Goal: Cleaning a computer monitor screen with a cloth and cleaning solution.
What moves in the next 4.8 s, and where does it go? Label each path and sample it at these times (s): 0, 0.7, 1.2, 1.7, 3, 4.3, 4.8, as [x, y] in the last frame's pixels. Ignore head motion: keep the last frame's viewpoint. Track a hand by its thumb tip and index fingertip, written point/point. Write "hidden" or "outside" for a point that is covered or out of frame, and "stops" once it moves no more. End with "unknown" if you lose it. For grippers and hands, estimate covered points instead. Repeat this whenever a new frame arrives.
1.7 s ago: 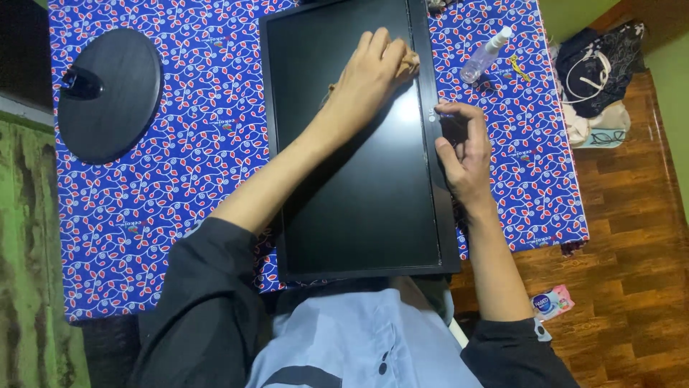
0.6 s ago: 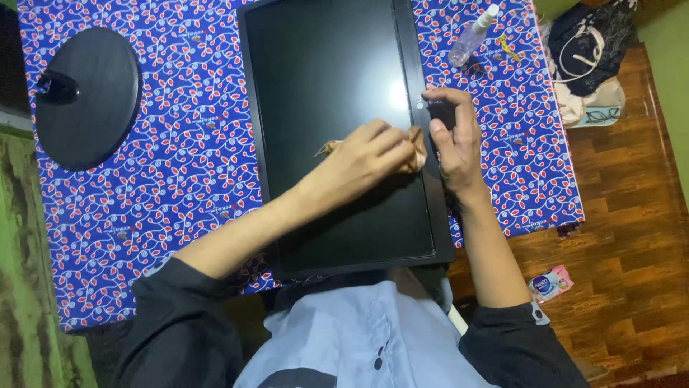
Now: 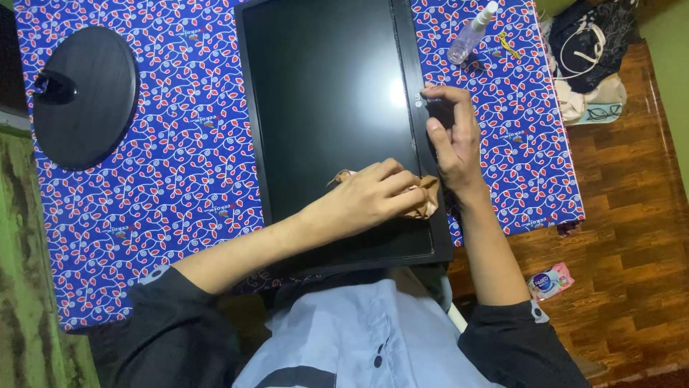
brown cleaning cloth: [411, 195] [380, 239] [295, 246] [265, 119] [273, 153] [268, 112] [309, 189]
left hand: [404, 205]/[421, 190] [385, 258]/[395, 249] [296, 260]/[295, 246] [271, 123]/[260, 106] [284, 148]/[273, 142] [277, 112]/[264, 102] [319, 192]/[311, 179]

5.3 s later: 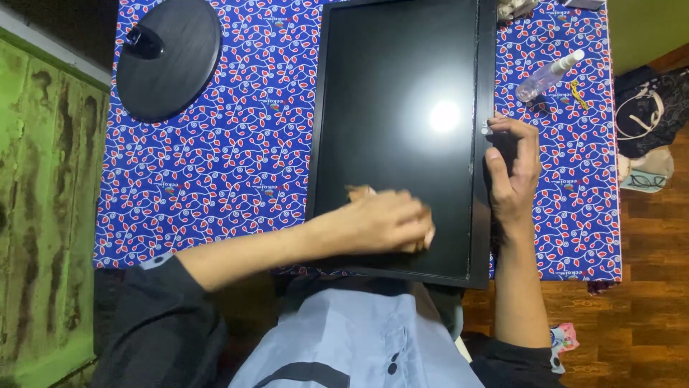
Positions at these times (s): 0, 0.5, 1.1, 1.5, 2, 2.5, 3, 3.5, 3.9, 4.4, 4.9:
brown cleaning cloth: [401, 221] [389, 124] [400, 109] [425, 220] [434, 144] [398, 128] [417, 229] [437, 239] [373, 95] [402, 187] [397, 191]
left hand: [414, 238]/[424, 226] [408, 134]/[408, 127] [414, 113]/[407, 94] [436, 241]/[447, 226] [456, 154]/[451, 141] [412, 140]/[403, 124] [427, 250]/[427, 234] [454, 260]/[464, 249] [379, 105]/[378, 84] [402, 211]/[419, 166] [375, 188]/[399, 134]
right hand: [491, 149]/[496, 126] [491, 149]/[496, 126] [490, 152]/[497, 128] [492, 150]/[498, 127] [491, 151]/[498, 128] [492, 152]/[499, 129] [490, 152]/[498, 129] [494, 151]/[500, 129] [492, 153]/[498, 129] [492, 153]/[499, 133] [390, 212]/[404, 164]

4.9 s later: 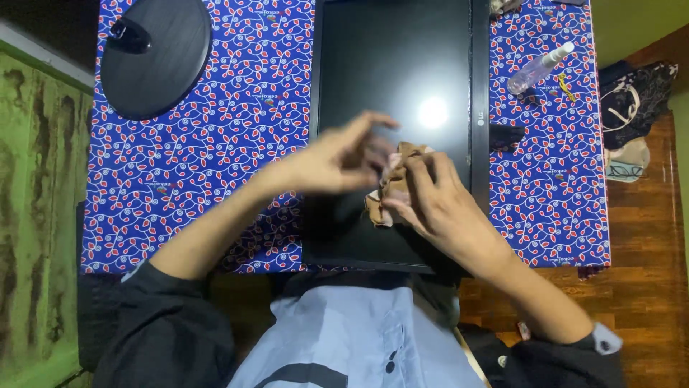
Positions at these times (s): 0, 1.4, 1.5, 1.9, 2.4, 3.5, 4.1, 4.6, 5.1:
brown cleaning cloth: [396, 183] [360, 168] [379, 155] [325, 178] [324, 131] [326, 152] [302, 201] [380, 129] [366, 186]
left hand: [374, 181]/[396, 127] [313, 92]/[321, 78] [311, 91]/[319, 78] [298, 88]/[312, 75] [292, 87]/[310, 76] [282, 89]/[309, 76] [284, 90]/[310, 77] [283, 88]/[312, 78] [292, 91]/[315, 81]
right hand: [390, 205]/[403, 156] [386, 195]/[361, 164] [405, 186]/[377, 150] [354, 201]/[325, 176] [352, 158]/[325, 139] [355, 177]/[327, 158] [333, 219]/[302, 205] [409, 158]/[372, 126] [378, 190]/[365, 151]

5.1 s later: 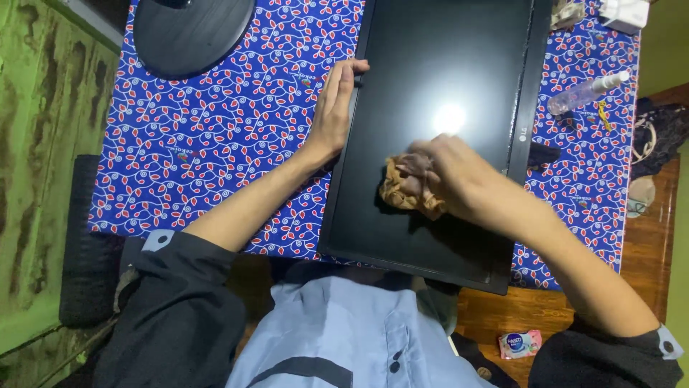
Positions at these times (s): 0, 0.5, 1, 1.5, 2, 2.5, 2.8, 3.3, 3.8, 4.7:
brown cleaning cloth: [410, 185] [389, 207] [365, 210] [371, 155] [375, 92] [452, 101] [361, 234] [429, 144] [409, 144] [423, 124]
left hand: [345, 75]/[365, 68] [345, 70]/[367, 71] [347, 73]/[366, 68] [346, 70]/[365, 68] [349, 77]/[367, 69] [343, 71]/[368, 72] [341, 68]/[366, 70] [390, 105]/[393, 87] [406, 123]/[413, 105] [396, 129]/[403, 86]
right hand: [423, 192]/[415, 150] [423, 231]/[388, 203] [393, 228]/[362, 209] [390, 173]/[362, 156] [390, 112]/[375, 90] [461, 143]/[438, 125] [386, 254]/[364, 233] [441, 140]/[424, 132] [430, 144]/[452, 102] [440, 136]/[466, 87]

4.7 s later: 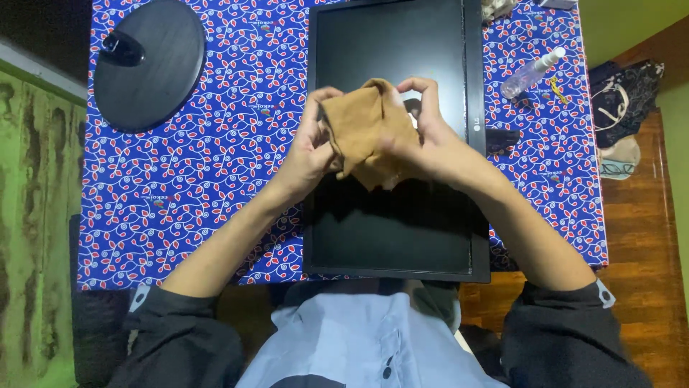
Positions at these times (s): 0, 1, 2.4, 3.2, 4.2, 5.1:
brown cleaning cloth: [368, 131] [403, 146] [340, 95] [279, 142] [277, 140] [250, 133]
small white tissue: hidden hidden hidden [478, 11] [487, 5] [377, 95]
left hand: [346, 140]/[344, 99] [379, 173]/[363, 107] [310, 142]/[330, 87] [261, 124]/[250, 83] [260, 105]/[256, 97] [384, 116]/[372, 78]
right hand: [382, 141]/[398, 89] [399, 128]/[385, 84] [376, 141]/[363, 94] outside [510, 14]/outside [401, 106]/[405, 83]

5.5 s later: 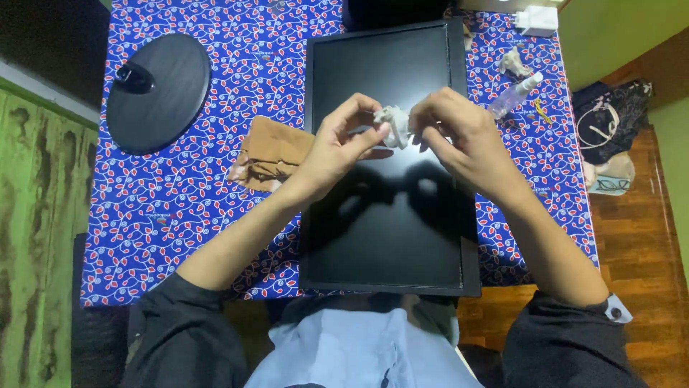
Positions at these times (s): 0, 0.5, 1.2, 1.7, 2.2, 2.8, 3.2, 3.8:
small white tissue: [394, 124] [393, 121] [397, 121] [395, 118] [389, 123] [392, 117] [358, 138] [358, 189]
left hand: [384, 129]/[382, 121] [375, 121]/[377, 111] [386, 126]/[385, 99] [389, 128]/[391, 110] [375, 121]/[372, 107] [386, 133]/[383, 116] [354, 151]/[353, 134] [343, 201]/[357, 189]
right hand: [423, 125]/[422, 115] [407, 133]/[405, 131] [409, 133]/[406, 103] [411, 122]/[411, 121] [399, 132]/[394, 108] [400, 132]/[398, 113] [429, 110]/[441, 90] [420, 134]/[428, 115]

